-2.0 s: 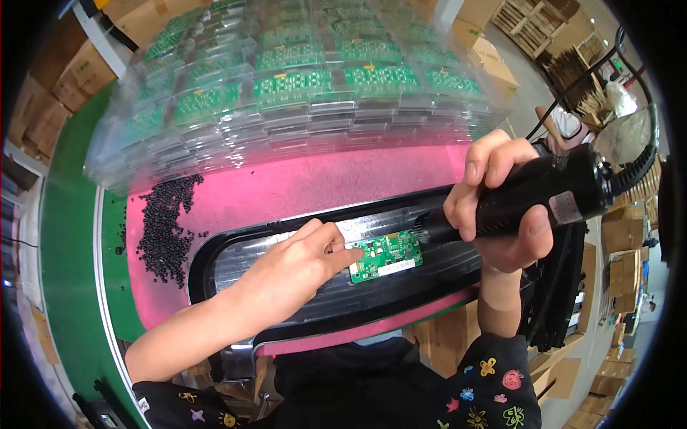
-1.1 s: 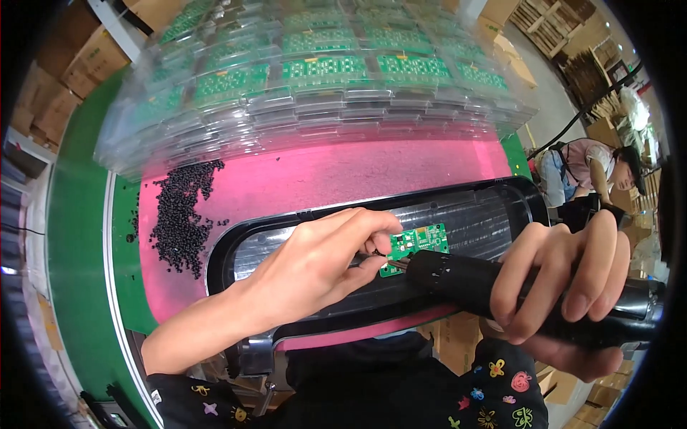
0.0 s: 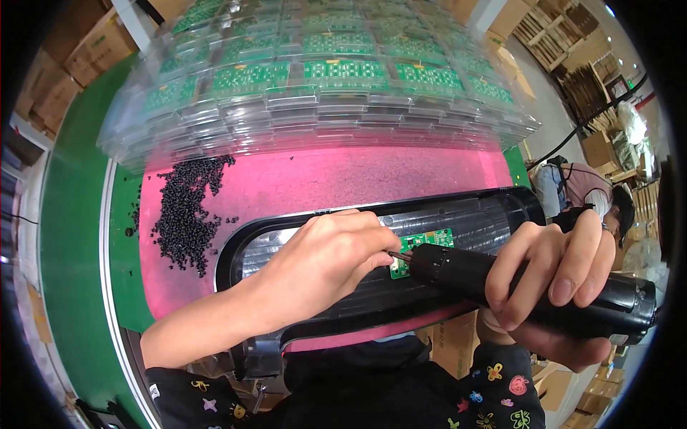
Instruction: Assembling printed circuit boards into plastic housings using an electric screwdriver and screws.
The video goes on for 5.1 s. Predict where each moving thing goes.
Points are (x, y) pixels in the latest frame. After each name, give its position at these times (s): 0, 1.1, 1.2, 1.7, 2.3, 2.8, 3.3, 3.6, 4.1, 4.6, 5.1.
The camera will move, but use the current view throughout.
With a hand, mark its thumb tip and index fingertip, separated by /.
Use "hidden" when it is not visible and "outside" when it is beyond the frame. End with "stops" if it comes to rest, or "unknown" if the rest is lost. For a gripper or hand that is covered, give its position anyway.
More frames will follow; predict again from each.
black electric screwdriver: (521, 287) (510, 210) (510, 209) (536, 268) (541, 273) (518, 282) (508, 288) (519, 296) (572, 280) (557, 249) (557, 260)
left hand: (388, 260)/(394, 244) (362, 259)/(369, 247) (362, 256)/(371, 243) (400, 270)/(411, 244) (393, 271)/(396, 248) (393, 244)/(363, 243) (382, 265)/(368, 248) (387, 279)/(384, 263) (388, 333)/(414, 224) (361, 265)/(361, 239) (362, 258)/(364, 232)
right hand: (581, 375)/(577, 291) (518, 238)/(465, 183) (516, 237)/(462, 182) (637, 298)/(610, 245) (602, 326)/(562, 250) (550, 355)/(513, 263) (514, 379)/(483, 274) (601, 366)/(590, 289) (617, 329)/(599, 257) (594, 267)/(553, 221) (582, 287)/(545, 227)

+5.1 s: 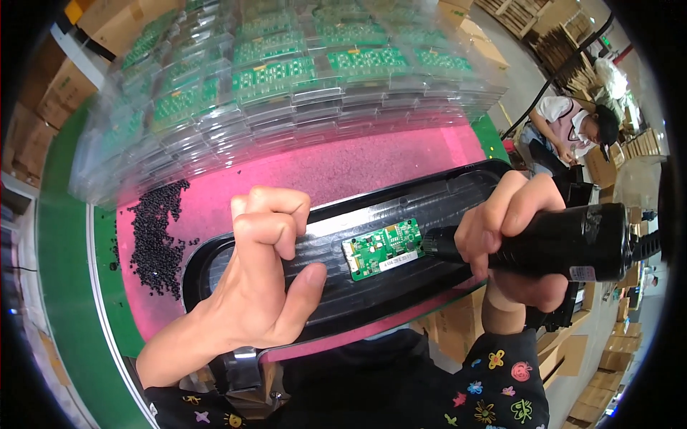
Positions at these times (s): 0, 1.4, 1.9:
black electric screwdriver: (537, 242) (437, 132) (437, 132)
black plastic housing: (339, 268) (43, 310) (65, 326)
green circuit board: (383, 250) hidden (61, 343)
left hand: (309, 266)/(292, 244) (55, 359)/(51, 344) (61, 342)/(64, 334)
right hand: (563, 283)/(513, 208) (568, 242)/(584, 234) (565, 250)/(573, 241)

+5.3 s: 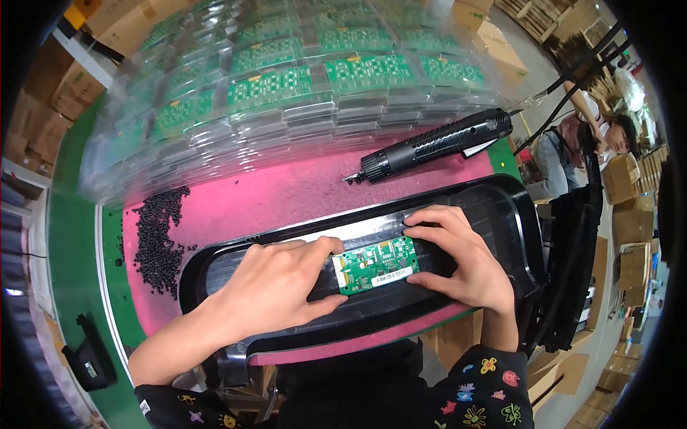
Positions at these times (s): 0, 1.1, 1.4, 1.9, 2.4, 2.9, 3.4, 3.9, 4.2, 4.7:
black electric screwdriver: (435, 145) (437, 140) (412, 109) (456, 309) (457, 386) outside outside (433, 428) (507, 348) (515, 229)
left hand: (335, 295)/(333, 249) (329, 300)/(333, 245) (330, 281)/(329, 242) (327, 292)/(329, 265) (322, 297)/(321, 287) (324, 274)/(336, 264) (325, 287)/(343, 270) (325, 278)/(345, 265) (316, 269)/(316, 262) (324, 307)/(324, 296)
right hand: (416, 279)/(412, 234) (486, 125)/(505, 98) (421, 86)/(404, 60) unknown

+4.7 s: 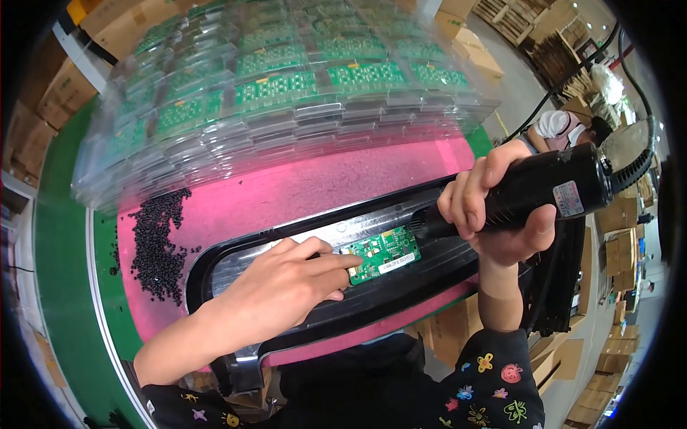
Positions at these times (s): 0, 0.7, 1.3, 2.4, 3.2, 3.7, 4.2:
black electric screwdriver: (515, 198) (527, 241) (518, 287) (486, 200) (504, 271) (497, 281) (493, 259)
left hand: (337, 299)/(336, 288) (336, 286)/(340, 278) (343, 289)/(356, 274) (334, 266)/(318, 255) (346, 281)/(343, 269) (338, 283)/(340, 268) (338, 265)/(313, 267)
right hand: (571, 217)/(494, 172) (604, 291)/(543, 215) (609, 364)/(598, 290) (503, 283)/(409, 198) (621, 328)/(575, 249) (597, 365)/(568, 277) (517, 363)/(441, 257)

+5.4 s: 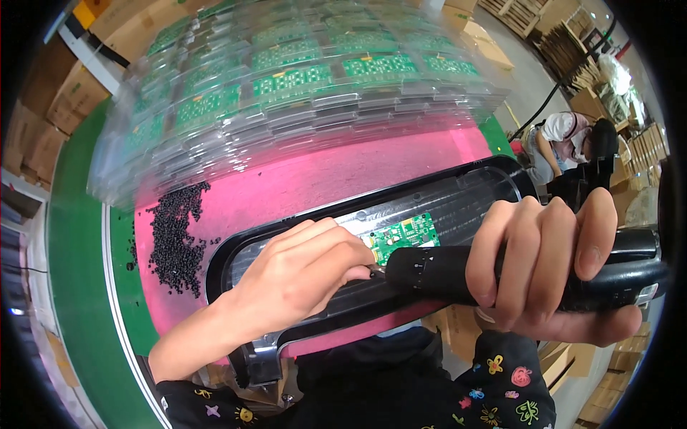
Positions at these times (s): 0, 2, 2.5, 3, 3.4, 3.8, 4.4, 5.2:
black electric screwdriver: (521, 273) (464, 130) stops
black plastic housing: (367, 285) (282, 22) (68, 302) (66, 330) stops
green circuit board: (404, 237) (172, 195) (57, 312) (65, 330) (71, 344) stops
black plastic housing: hidden hidden hidden hidden (406, 267) (365, 282) stops
green circuit board: hidden hidden hidden hidden hidden hidden (165, 35) (391, 200)
left hand: (360, 283)/(366, 258) (126, 289)/(105, 276) (67, 343)/(68, 331) (48, 327)/(37, 309) (279, 232)/(248, 213) (306, 262)/(292, 249) (289, 263)/(285, 256) (332, 292)/(309, 173)
right hand: (629, 329)/(595, 251) (616, 208)/(632, 205) (602, 244)/(609, 241) unknown

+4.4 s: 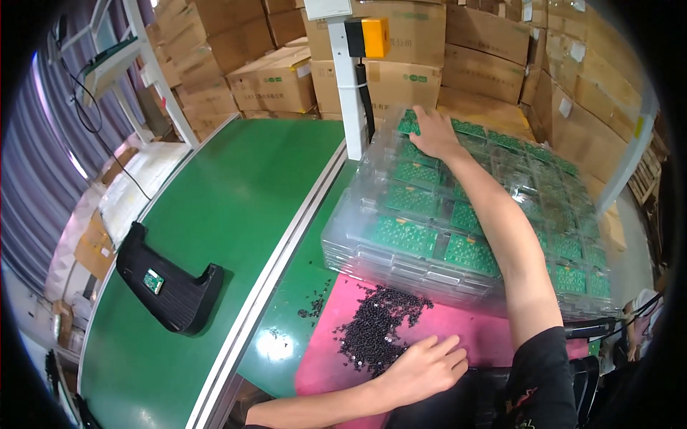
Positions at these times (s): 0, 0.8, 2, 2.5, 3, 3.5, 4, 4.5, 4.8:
black electric screwdriver: (585, 328) (585, 328) (585, 328) (585, 328) (575, 308) (584, 366) (586, 408) (584, 400) (585, 398)
green circuit board: (411, 123) (532, 365) (508, 386) stops
bunch of small black screws: hidden hidden hidden hidden hidden (508, 379) (516, 395) (511, 388) (514, 384)
left hand: (447, 374)/(448, 369) (501, 401)/(531, 350) (475, 401)/(494, 372) (396, 308)/(402, 293) (391, 301)/(395, 292) (501, 379)/(509, 372) (503, 393)/(511, 385) (501, 387)/(511, 378) (503, 390)/(513, 379)
right hand: (410, 134)/(414, 107) (554, 405)/(585, 338) (514, 402)/(530, 370) (592, 340)/(603, 314) (586, 303)/(587, 281) (622, 356)/(616, 320) unknown

